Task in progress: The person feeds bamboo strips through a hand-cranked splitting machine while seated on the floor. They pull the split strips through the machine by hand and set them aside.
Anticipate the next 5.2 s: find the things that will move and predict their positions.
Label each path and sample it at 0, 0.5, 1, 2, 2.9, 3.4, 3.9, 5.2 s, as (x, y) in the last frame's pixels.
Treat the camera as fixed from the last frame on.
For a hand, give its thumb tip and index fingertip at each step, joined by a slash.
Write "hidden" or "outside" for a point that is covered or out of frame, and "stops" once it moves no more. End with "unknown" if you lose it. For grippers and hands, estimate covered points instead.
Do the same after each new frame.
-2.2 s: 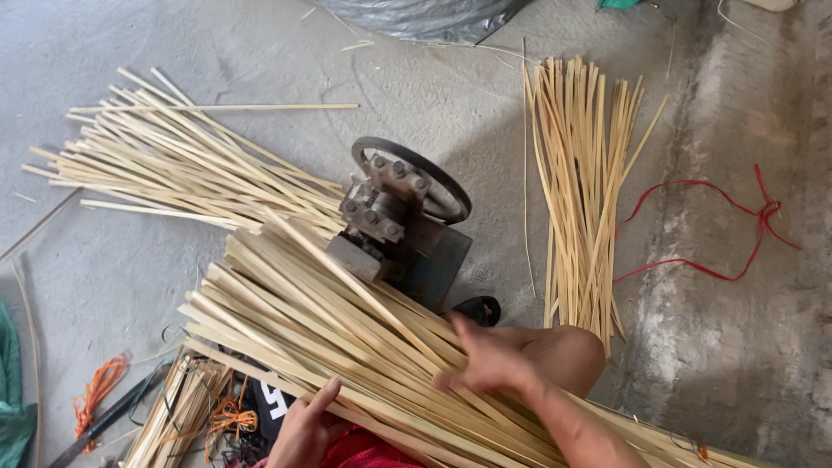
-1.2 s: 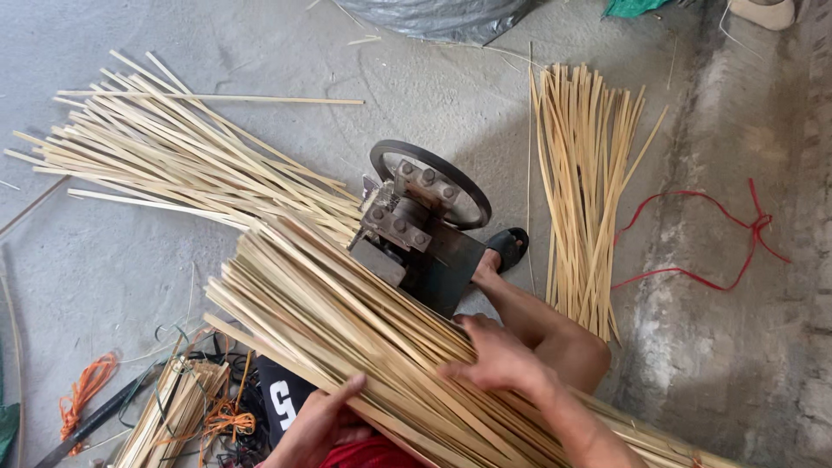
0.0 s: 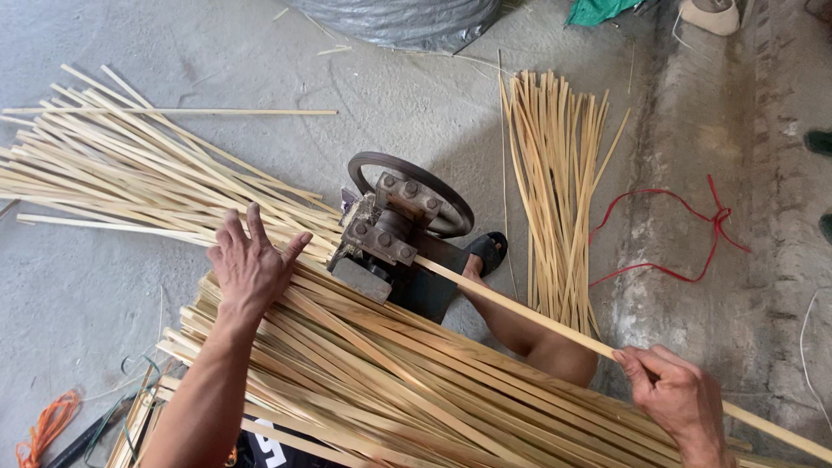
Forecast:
bunch of split bamboo strips: hidden hidden hidden (202, 135) (226, 120) (224, 124) (215, 146) (239, 120)
bamboo strip: (598, 347) (515, 312) (317, 206) hidden hidden hidden hidden hidden
bamboo strip: hidden hidden hidden (593, 339) (324, 206) (198, 138) hidden hidden
bamboo strip: hidden hidden hidden hidden hidden hidden (570, 380) (326, 208)
left hand: (309, 235)/(251, 201) (301, 184)/(295, 182) (298, 184)/(313, 178) (250, 174)/(268, 158) (289, 181)/(310, 181) (286, 177)/(301, 177) (259, 173)/(278, 170) (299, 179)/(318, 182)
right hand: (621, 355)/(624, 351) (558, 324)/(576, 337) (523, 316)/(530, 319) (607, 343)/(612, 344) (557, 327)/(570, 332) (470, 363)/(478, 355) (601, 392)/(602, 387) (564, 326)/(579, 344)

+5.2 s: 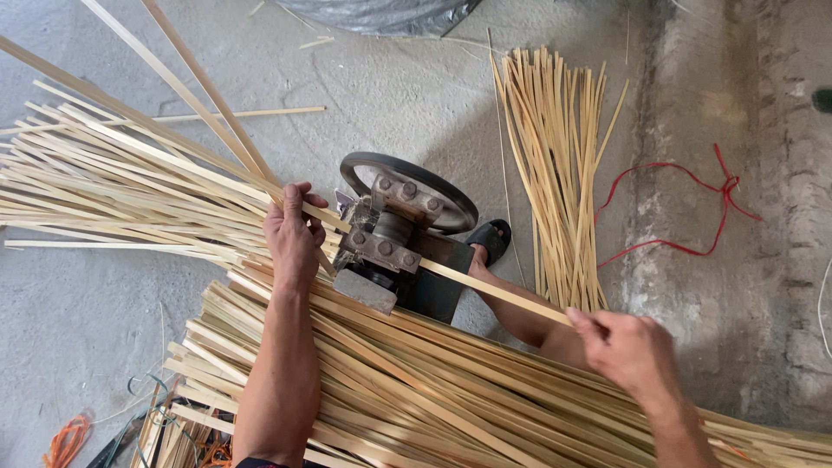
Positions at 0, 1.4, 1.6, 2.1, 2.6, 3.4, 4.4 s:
bunch of split bamboo strips: (221, 130) (221, 148) (218, 147) (184, 166) (224, 155) (226, 149) (200, 162)
bamboo strip: (318, 214) (202, 163) (205, 167) hidden hidden hidden hidden
bamboo strip: hidden hidden hidden (627, 359) (577, 325) (245, 173) hidden
left hand: (289, 187)/(308, 188) (283, 184)/(301, 184) (274, 183)/(294, 184) (221, 193)/(252, 180) (283, 185)/(293, 192) (289, 185)/(308, 191) (260, 186)/(278, 190)
right hand: (570, 318)/(586, 335) (489, 367)/(492, 363) (492, 372)/(494, 357) (660, 381)/(666, 367) (608, 347)/(630, 343) (476, 366)/(487, 345) (627, 350)/(641, 342)

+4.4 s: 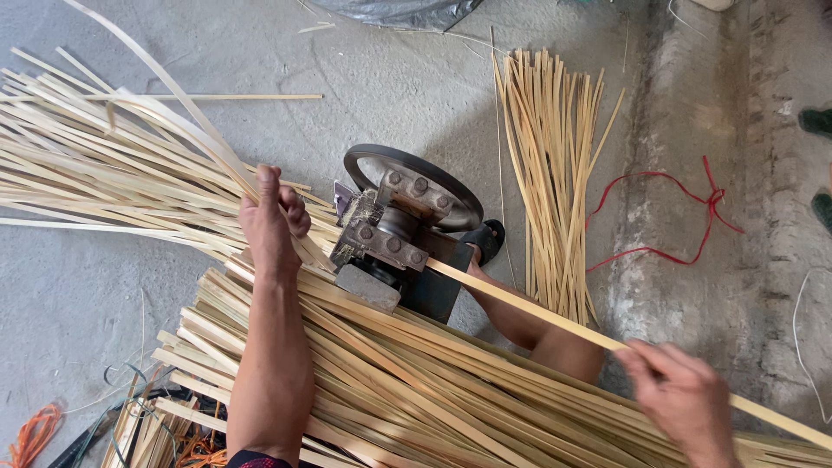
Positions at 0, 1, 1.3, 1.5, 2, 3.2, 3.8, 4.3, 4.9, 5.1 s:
bunch of split bamboo strips: (202, 143) (223, 127) (223, 130) (211, 131) (192, 137) (205, 131) (181, 142) (208, 127) stops
bamboo strip: (591, 337) (190, 133) (191, 142) (198, 151) hidden hidden hidden hidden hidden hidden
bamboo strip: hidden hidden hidden (603, 376) (571, 329) (192, 144) hidden hidden hidden hidden
bamboo strip: hidden hidden hidden hidden hidden hidden (601, 342) (441, 271) (187, 140) (187, 142)
left hand: (264, 171)/(280, 177) (287, 173)/(308, 181) (283, 174)/(300, 179) (267, 171)/(291, 177) (258, 168)/(275, 174) (267, 172)/(288, 179) (240, 171)/(262, 179) (289, 174)/(295, 180) (283, 174)/(291, 178) (282, 172)/(291, 177)
right hand: (620, 353)/(633, 346) (460, 357)/(466, 347) (525, 363)/(525, 360) (631, 382)/(628, 376) (589, 338)/(594, 338) (521, 366)/(524, 359) (615, 347)/(621, 344) (590, 333)/(604, 339) (465, 350)/(466, 338) (464, 367)/(469, 356)

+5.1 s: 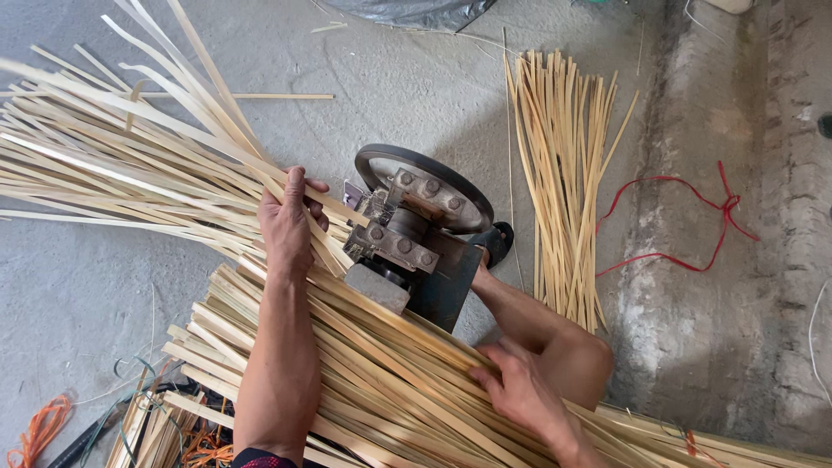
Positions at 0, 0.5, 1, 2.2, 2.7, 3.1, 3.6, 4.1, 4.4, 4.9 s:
bunch of split bamboo strips: (221, 130) (212, 131) (184, 148) (237, 131) (192, 148) (187, 145) (222, 134) (216, 135) (212, 141) (179, 158)
bamboo strip: hidden (584, 384) (629, 358) (205, 135) hidden hidden hidden hidden hidden hidden
bamboo strip: hidden hidden hidden hidden (628, 378) (601, 344) (447, 270) (203, 135) (198, 134) hidden
left hand: (295, 170)/(303, 175) (284, 167)/(294, 170) (232, 172)/(261, 171) (311, 175)/(315, 177) (257, 170)/(279, 175) (264, 166)/(264, 172) (296, 171)/(307, 179) (292, 171)/(298, 176) (292, 172)/(299, 176) (249, 175)/(275, 176)
right hand: (471, 367)/(476, 357) (598, 387)/(602, 385) (680, 383)/(693, 380) (474, 352)/(475, 349) (657, 386)/(656, 383) (613, 349)/(618, 350) (605, 333)/(616, 347) (480, 353)/(481, 346) (490, 360)/(493, 341) (652, 395)/(652, 378)

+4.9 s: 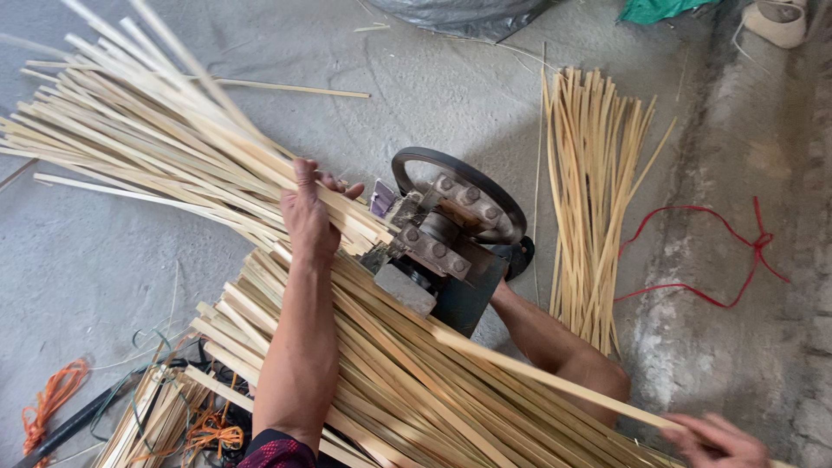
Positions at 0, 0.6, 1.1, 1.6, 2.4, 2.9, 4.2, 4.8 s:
bunch of split bamboo strips: (234, 140) (270, 123) (283, 110) (276, 120) (246, 132) (278, 106) (271, 118) (244, 136)
bamboo strip: (624, 409) (599, 349) (377, 205) (272, 143) hidden hidden hidden hidden
bamboo strip: hidden hidden hidden hidden (641, 394) (607, 356) (227, 119) hidden
left hand: (298, 164)/(320, 167) (344, 169)/(331, 156) (355, 171)/(349, 162) (346, 167)/(342, 157) (311, 158)/(322, 156) (350, 169)/(340, 154) (341, 170)/(340, 159) (301, 162)/(315, 154)
right hand: (672, 427)/(673, 410) (615, 369)/(635, 367) (621, 363)/(632, 370) (515, 373)/(521, 368) (700, 432)/(705, 424) (633, 375)/(646, 376) (528, 401)/(537, 378) (689, 420)/(701, 416)

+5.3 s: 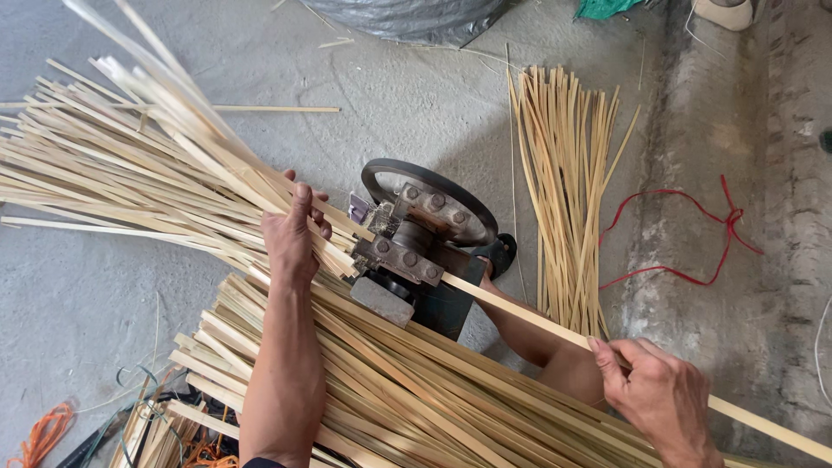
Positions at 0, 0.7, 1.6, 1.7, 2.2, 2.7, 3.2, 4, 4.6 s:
bunch of split bamboo strips: (221, 149) (240, 148) (203, 167) (207, 164) (229, 142) (224, 156) (196, 168) (243, 145) (251, 150)
bamboo strip: (559, 330) (209, 141) hidden hidden hidden hidden hidden hidden hidden
bamboo strip: hidden hidden (607, 356) (570, 332) (328, 210) (207, 142) hidden hidden hidden
bamboo strip: hidden hidden hidden hidden hidden hidden (630, 380) (464, 288) (219, 148)
left hand: (303, 185)/(292, 173) (306, 184)/(305, 172) (263, 180)/(270, 170) (278, 187)/(274, 171) (306, 182)/(298, 166) (302, 185)/(300, 172) (253, 182)/(266, 170) (316, 185)/(304, 168) (321, 188)/(311, 171)
right hand: (593, 346)/(609, 351) (494, 370)/(494, 366) (608, 364)/(620, 354) (600, 351)/(616, 350) (596, 349)/(608, 351) (497, 385)/(501, 376) (678, 392)/(679, 392) (608, 350)/(625, 357) (494, 373)/(499, 370)

